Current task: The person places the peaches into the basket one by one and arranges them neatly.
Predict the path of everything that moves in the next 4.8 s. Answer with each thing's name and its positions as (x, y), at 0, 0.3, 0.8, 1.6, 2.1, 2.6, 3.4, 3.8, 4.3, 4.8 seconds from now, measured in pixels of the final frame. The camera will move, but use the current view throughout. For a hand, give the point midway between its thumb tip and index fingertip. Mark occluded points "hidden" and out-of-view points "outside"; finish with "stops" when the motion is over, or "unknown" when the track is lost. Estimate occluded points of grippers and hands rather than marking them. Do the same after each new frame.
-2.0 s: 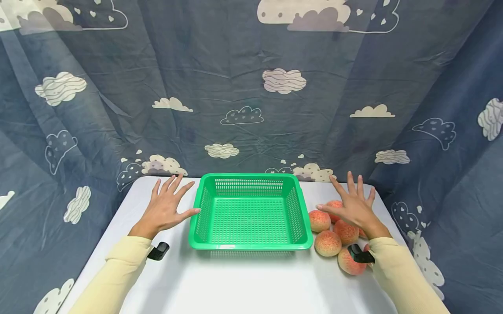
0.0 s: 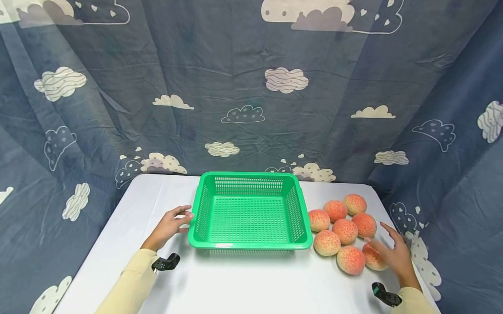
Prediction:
pink and yellow peach: (375, 256) (375, 256) (375, 254) (376, 255) (377, 255) (382, 252) (368, 226) (346, 212) (312, 196) (290, 187)
right hand: (380, 227) (380, 235) (378, 241) (382, 247) (383, 248) (390, 245) (377, 219) (354, 206) (319, 191) (296, 182)

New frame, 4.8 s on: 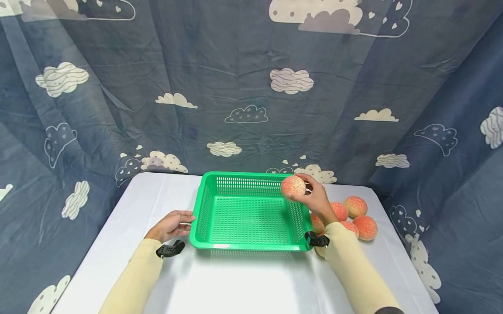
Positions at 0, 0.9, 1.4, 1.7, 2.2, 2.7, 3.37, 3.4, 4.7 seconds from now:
pink and yellow peach: (293, 188) (260, 185) (241, 193) (234, 196) (227, 201) (221, 199) stops
right hand: (299, 184) (266, 180) (247, 188) (240, 191) (234, 195) (227, 195) (228, 193) (228, 193) (264, 200)

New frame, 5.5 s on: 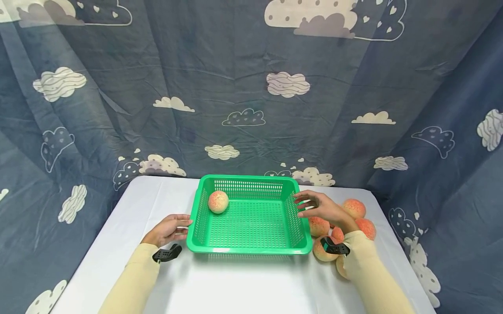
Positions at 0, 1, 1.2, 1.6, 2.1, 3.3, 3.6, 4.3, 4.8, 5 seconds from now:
reddish pink peach: (365, 229) (365, 229) (365, 229) (365, 229) (363, 230) (365, 231) (370, 228) (366, 217) (346, 212) (340, 210)
right hand: (302, 204) (351, 206) (357, 208) (366, 212) (368, 218) (370, 226) (375, 222) (372, 210) (352, 205) (346, 203)

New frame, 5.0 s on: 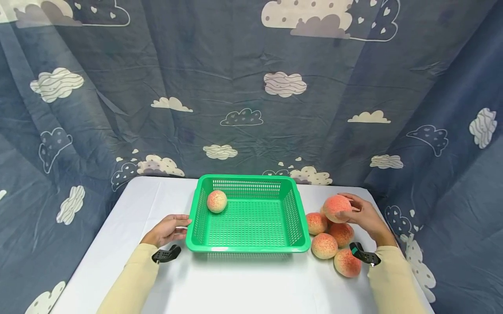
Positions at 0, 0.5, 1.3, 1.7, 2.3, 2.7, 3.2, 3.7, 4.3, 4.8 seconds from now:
reddish pink peach: (337, 208) (319, 203) (286, 195) (271, 192) (255, 195) (245, 198) (238, 203) stops
right hand: (343, 202) (325, 197) (291, 190) (277, 187) (262, 190) (251, 194) (246, 198) (243, 196) (245, 194) (250, 193)

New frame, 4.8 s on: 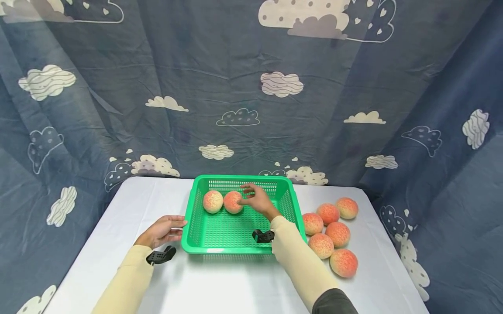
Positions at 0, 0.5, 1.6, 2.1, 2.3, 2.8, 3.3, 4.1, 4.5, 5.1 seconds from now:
speckled orange-pink peach: (338, 235) (338, 235) (338, 235) (338, 235) (338, 235) (338, 234) (338, 234) (343, 230) (341, 227) (328, 218)
right hand: (246, 194) (259, 199) (327, 209) (346, 221) (348, 225) (344, 227) (342, 228) (349, 222) (346, 219) (334, 209)

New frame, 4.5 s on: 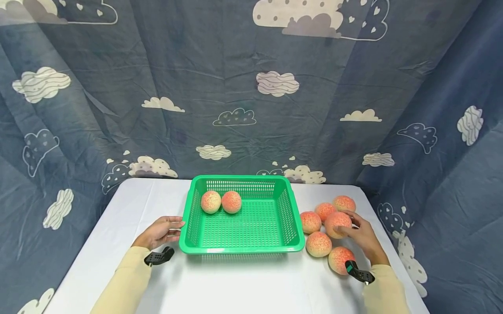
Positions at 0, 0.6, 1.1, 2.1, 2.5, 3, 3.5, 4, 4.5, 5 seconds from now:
speckled orange-pink peach: (338, 225) (325, 216) (306, 207) (269, 194) (261, 194) (256, 198) (251, 203) stops
right hand: (343, 217) (331, 208) (310, 200) (274, 189) (268, 190) (262, 193) (257, 198) (257, 198) (259, 195) (263, 198)

